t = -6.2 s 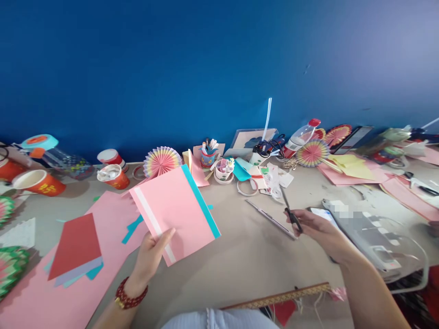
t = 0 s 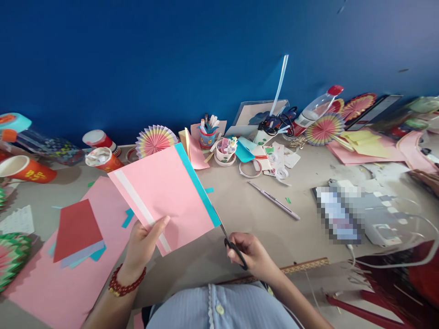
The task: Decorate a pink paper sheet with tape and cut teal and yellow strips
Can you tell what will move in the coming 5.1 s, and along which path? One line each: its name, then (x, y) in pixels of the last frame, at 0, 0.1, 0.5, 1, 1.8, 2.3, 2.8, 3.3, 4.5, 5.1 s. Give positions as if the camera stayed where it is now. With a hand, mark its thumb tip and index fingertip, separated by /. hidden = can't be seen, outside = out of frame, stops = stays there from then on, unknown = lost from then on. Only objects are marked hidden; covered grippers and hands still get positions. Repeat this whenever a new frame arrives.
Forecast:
pink paper sheet with teal border: hidden (167, 197) (167, 198) (169, 199) (171, 201) (172, 201) (174, 202) (176, 204) (180, 208) (181, 208)
white tape backing strip: hidden (142, 208) (142, 209) (143, 210) (145, 212) (146, 211) (147, 212) (149, 213) (155, 216) (155, 216)
right hand: (223, 255)/(237, 256) (224, 256)/(236, 257) (225, 253)/(237, 256) (225, 250)/(237, 255) (227, 250)/(232, 256) stops

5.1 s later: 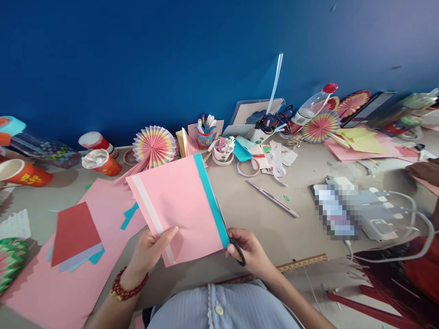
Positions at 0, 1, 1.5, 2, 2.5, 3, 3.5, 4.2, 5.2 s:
left hand: (175, 227)/(179, 232) (176, 228)/(181, 231) (177, 227)/(183, 228) (177, 227)/(183, 226) (176, 228)/(183, 227) (177, 228)/(181, 233) (175, 230)/(175, 242) (176, 230)/(183, 231) (178, 233)/(182, 236)

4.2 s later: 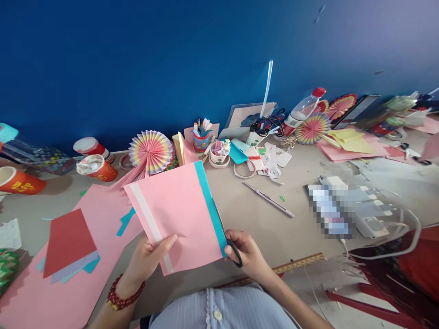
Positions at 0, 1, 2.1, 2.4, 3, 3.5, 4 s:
black-handled scissors: (226, 235) (226, 235) (226, 234) (226, 233) (227, 233) (234, 222) (252, 208)
right hand: (224, 248)/(229, 253) (224, 248)/(232, 251) (223, 246)/(233, 250) (224, 247)/(231, 250) (224, 246)/(232, 249) (232, 228)/(237, 239) (253, 214)/(262, 211)

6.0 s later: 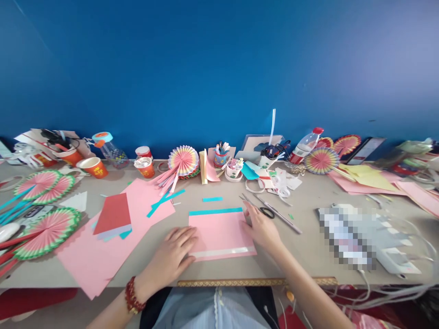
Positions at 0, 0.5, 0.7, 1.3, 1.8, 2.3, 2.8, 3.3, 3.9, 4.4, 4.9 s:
white tape backing strip: (221, 251) (221, 248) (221, 248) (221, 248) (244, 245) (237, 242) (235, 240) stops
left hand: (194, 255)/(201, 240) (191, 248)/(199, 237) (190, 247)/(199, 236) (179, 243)/(186, 236) (180, 235)/(184, 243) (193, 243)/(188, 255) (193, 252)/(189, 261) stops
right hand: (246, 222)/(243, 206) (244, 220)/(240, 215) (245, 219)/(240, 215) (199, 254)/(197, 252) (204, 254)/(202, 249) (198, 251)/(196, 254) (195, 250)/(195, 255) (195, 251)/(196, 257) (195, 251)/(197, 258) stops

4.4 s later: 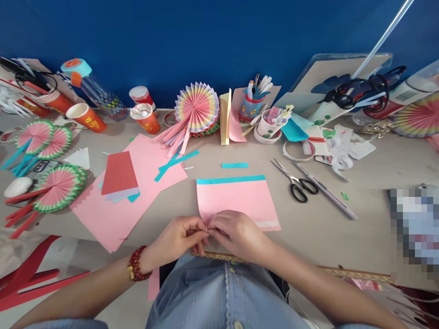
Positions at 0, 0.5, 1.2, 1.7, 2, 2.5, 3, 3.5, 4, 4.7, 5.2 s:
white tape backing strip: (265, 225) (265, 225) (264, 224) (239, 210) (315, 199) (351, 150) (277, 154) stops
long teal paper strips: (174, 162) (174, 162) (174, 162) (174, 162) (174, 162) (174, 162) (174, 162) (172, 161) (170, 160) (174, 163) (185, 200)
left hand: (213, 231)/(205, 239) (212, 231)/(206, 239) (211, 231)/(205, 239) (207, 229)/(200, 240) (203, 224)/(195, 237) (199, 222)/(194, 233) (164, 167)/(165, 164) (161, 170)/(168, 166) (157, 169)/(168, 164) (159, 171)/(170, 165) (176, 213)/(185, 202)
right hand: (211, 230)/(213, 237) (212, 229)/(214, 238) (214, 230)/(216, 238) (254, 205)/(251, 208) (357, 190)/(355, 194) (356, 150)/(354, 157) (297, 169)/(289, 167) (285, 181)/(273, 180) (286, 188)/(272, 187) (281, 189)/(268, 189) (209, 194)/(206, 183)

